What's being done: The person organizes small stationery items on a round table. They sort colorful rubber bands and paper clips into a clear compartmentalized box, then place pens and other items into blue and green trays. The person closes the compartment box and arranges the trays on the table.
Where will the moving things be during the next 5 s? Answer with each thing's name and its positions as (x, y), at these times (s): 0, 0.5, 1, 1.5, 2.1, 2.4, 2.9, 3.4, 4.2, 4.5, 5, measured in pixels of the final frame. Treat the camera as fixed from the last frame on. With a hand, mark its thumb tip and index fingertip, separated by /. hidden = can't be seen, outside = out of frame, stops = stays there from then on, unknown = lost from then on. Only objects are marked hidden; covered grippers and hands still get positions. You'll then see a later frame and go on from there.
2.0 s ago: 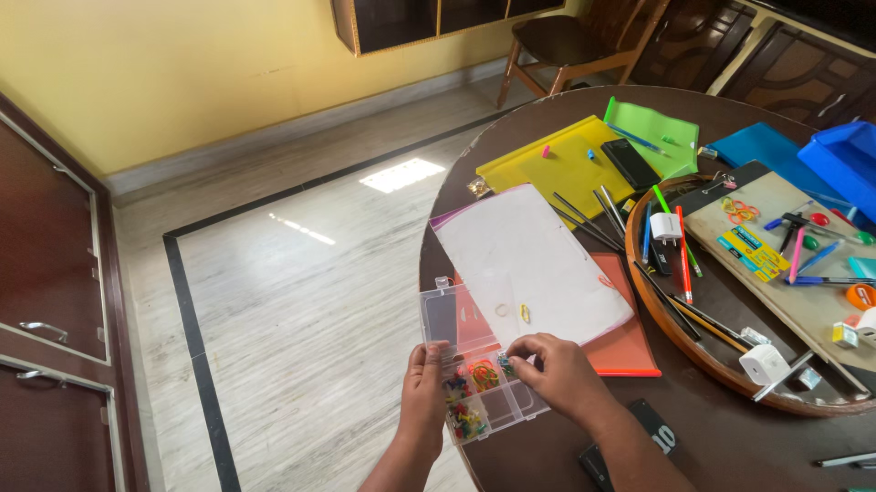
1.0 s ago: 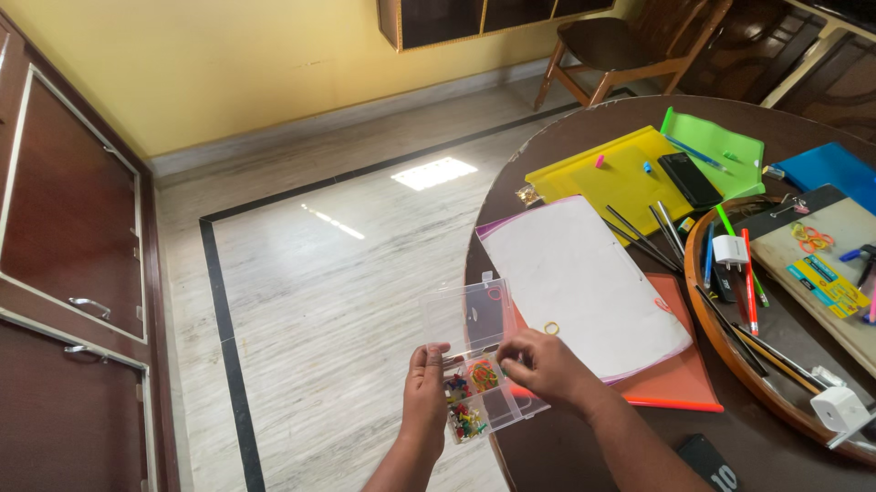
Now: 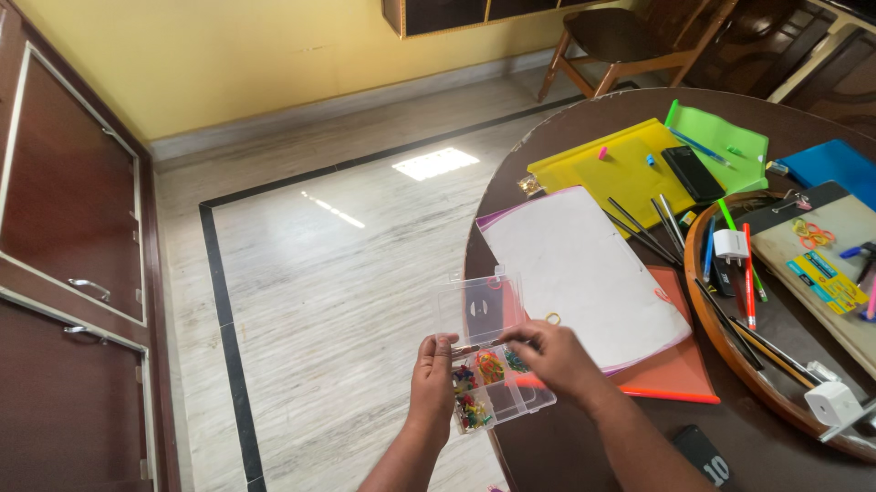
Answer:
clear compartment box: (490, 350) (475, 349) (465, 343) (442, 309) (472, 277) (502, 264) (543, 235) (542, 196) (564, 204) (563, 209) (554, 152)
white papers with purple folder: (582, 282) (582, 282) (582, 282) (582, 282) (582, 282) (582, 282) (582, 282) (582, 282) (582, 282) (582, 282) (555, 266)
olive yellow rubber band: (553, 318) (555, 321) (475, 349) hidden hidden hidden hidden hidden hidden hidden hidden
red rubber band: hidden hidden hidden (504, 262) (522, 235) (512, 261) hidden hidden hidden hidden hidden
orange-red rubber band: (661, 295) (661, 295) (661, 295) (661, 295) (661, 295) (661, 295) (661, 295) (649, 292) (566, 206) hidden hidden
left hand: (440, 340)/(458, 341) (429, 340)/(447, 341) (424, 334)/(442, 336) (397, 305)/(413, 305) (423, 259)/(440, 265) (469, 241)/(484, 250) (511, 206)/(522, 217) (522, 165)/(533, 176) (556, 177)/(562, 194) (553, 180)/(559, 197) (537, 127)/(545, 140)
right hand: (516, 344)/(510, 337) (558, 332)/(559, 327) (487, 357)/(483, 347) (509, 274)/(509, 263) (526, 244)/(527, 241) (517, 271)/(517, 263) (584, 253)/(584, 242) (644, 295)/(656, 289) (572, 207)/(577, 207) (600, 247)/(607, 250) (599, 264)/(622, 249)

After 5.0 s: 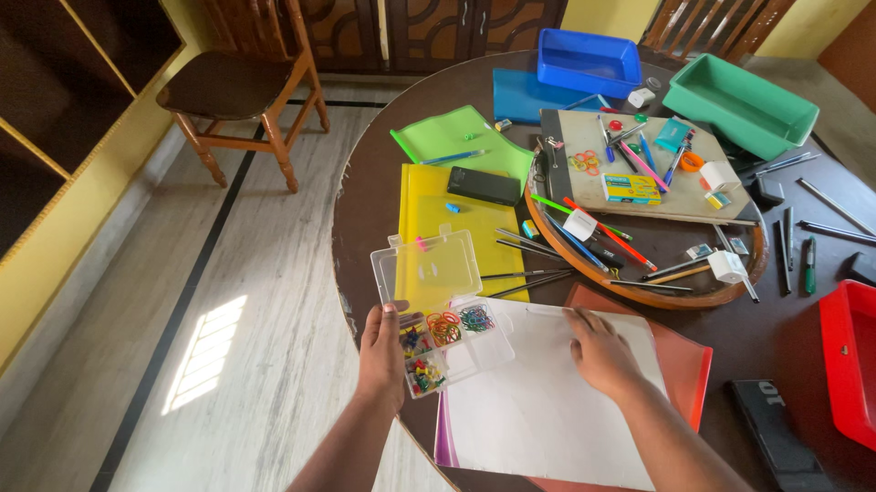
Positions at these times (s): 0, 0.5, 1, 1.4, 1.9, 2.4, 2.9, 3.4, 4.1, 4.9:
clear compartment box: (438, 312) (415, 299) (415, 284) (390, 274) (358, 288) (341, 308) (423, 305) (459, 306) (432, 291) (355, 165)
white papers with purple folder: (554, 394) (569, 386) (828, 325) (663, 420) (618, 375) stops
small packet of gold pins: (430, 350) (430, 350) (430, 350) (430, 350) (430, 350) (477, 350) (504, 361) stops
left hand: (388, 308)/(406, 307) (358, 301)/(363, 296) (361, 287)/(380, 283) (340, 283)/(358, 279) (307, 300)/(328, 293) (285, 317)/(308, 310) (372, 307)/(388, 302) (411, 307)/(428, 307) (387, 282)/(405, 286) (324, 151)/(340, 160)
right hand: (573, 346)/(565, 312) (612, 337)/(612, 305) (853, 425)/(850, 420) (724, 406)/(727, 396) (513, 347)/(506, 338) (488, 359)/(473, 337) (644, 286)/(642, 280) (618, 277)/(620, 278) (449, 291)/(452, 286) (354, 172)/(355, 167)

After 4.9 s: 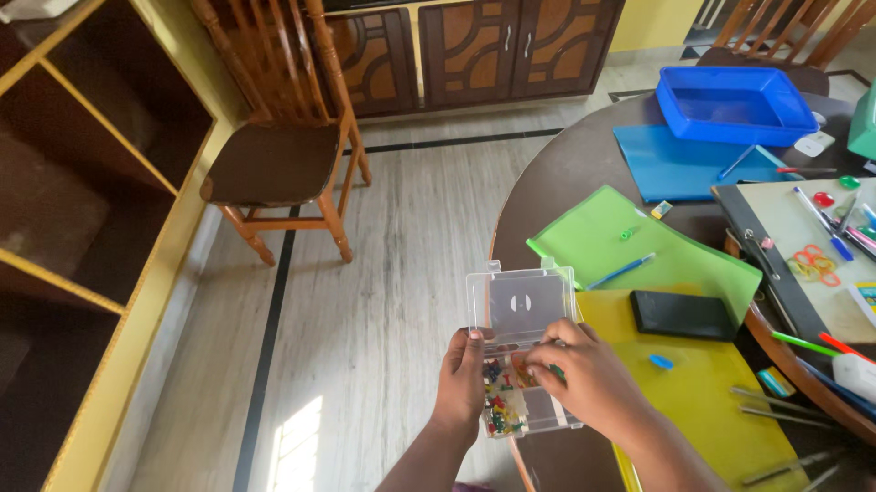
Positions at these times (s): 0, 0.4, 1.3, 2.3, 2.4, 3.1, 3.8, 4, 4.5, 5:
clear compartment box: (524, 350) (584, 274) (635, 250) (621, 241) (621, 240) (599, 245) (624, 240) (628, 240) (634, 233) (632, 227)
left hand: (475, 333)/(494, 339) (539, 252)/(552, 263) (621, 215)/(624, 230) (610, 211)/(613, 225) (610, 208)/(613, 223) (586, 211)/(591, 227) (609, 208)/(615, 222) (611, 210)/(616, 223) (618, 203)/(624, 215) (619, 199)/(624, 213)
right hand: (534, 371)/(531, 358) (608, 291)/(609, 280) (778, 331)/(782, 326) (616, 241)/(621, 243) (637, 249)/(641, 251) (680, 347)/(721, 361) (819, 304)/(828, 306) (820, 298)/(830, 301) (670, 241)/(677, 239) (619, 233)/(626, 233)

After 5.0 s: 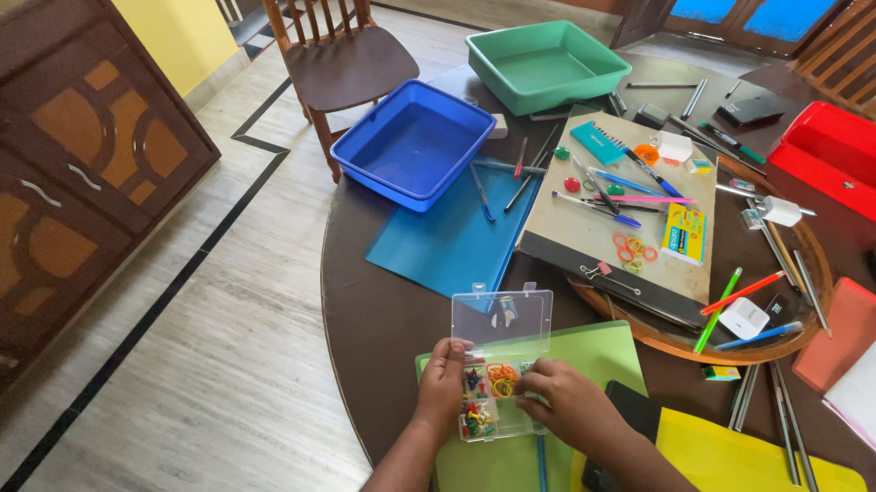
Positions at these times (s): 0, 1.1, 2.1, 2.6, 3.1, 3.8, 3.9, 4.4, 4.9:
yellow-green rubber band: (632, 267) (632, 267) (636, 265) (501, 375) hidden hidden hidden hidden hidden
right hand: (518, 404)/(518, 392) (652, 260)/(650, 258) (646, 267)/(644, 263) (514, 384)/(507, 375) (496, 383)/(496, 376) (635, 273)/(635, 262) (636, 272)/(637, 270) (516, 386)/(509, 377) (631, 258)/(634, 256)

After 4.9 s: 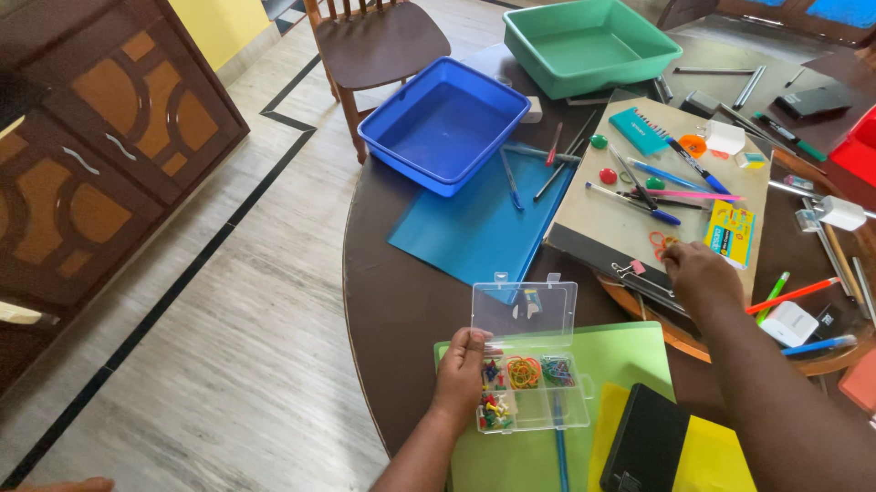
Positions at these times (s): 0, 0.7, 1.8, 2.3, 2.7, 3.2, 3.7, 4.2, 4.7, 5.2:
orange rubber band: (669, 245) (669, 245) (669, 245) (669, 245) (669, 245) (671, 248) (647, 261) hidden hidden hidden
right hand: (662, 257)/(665, 255) (629, 266)/(624, 256) (676, 251)/(679, 244) (685, 255)/(686, 252) (568, 355)/(565, 344) (671, 254)/(670, 242) (658, 262)/(657, 256) (616, 304)/(609, 294) (679, 257)/(678, 249) (662, 260)/(659, 256)

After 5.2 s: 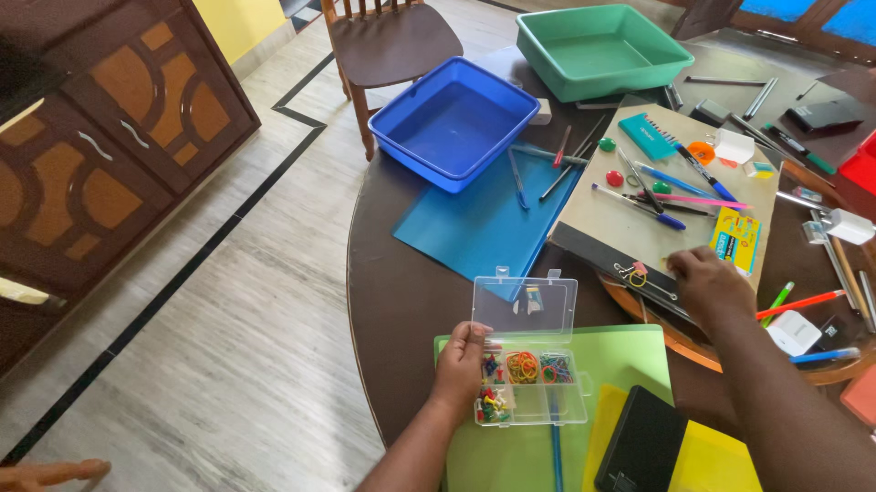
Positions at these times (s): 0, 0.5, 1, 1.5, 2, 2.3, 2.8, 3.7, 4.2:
yellow rubber band: (637, 279) (637, 279) (636, 279) (539, 362) hidden hidden hidden hidden hidden
right hand: (671, 266)/(668, 262) (568, 346)/(562, 337) (633, 282)/(637, 275) (551, 370)/(545, 359) (553, 369)/(554, 358) (534, 365)/(531, 359) (554, 365)/(548, 358) (660, 368)/(663, 359) (623, 284)/(619, 268)

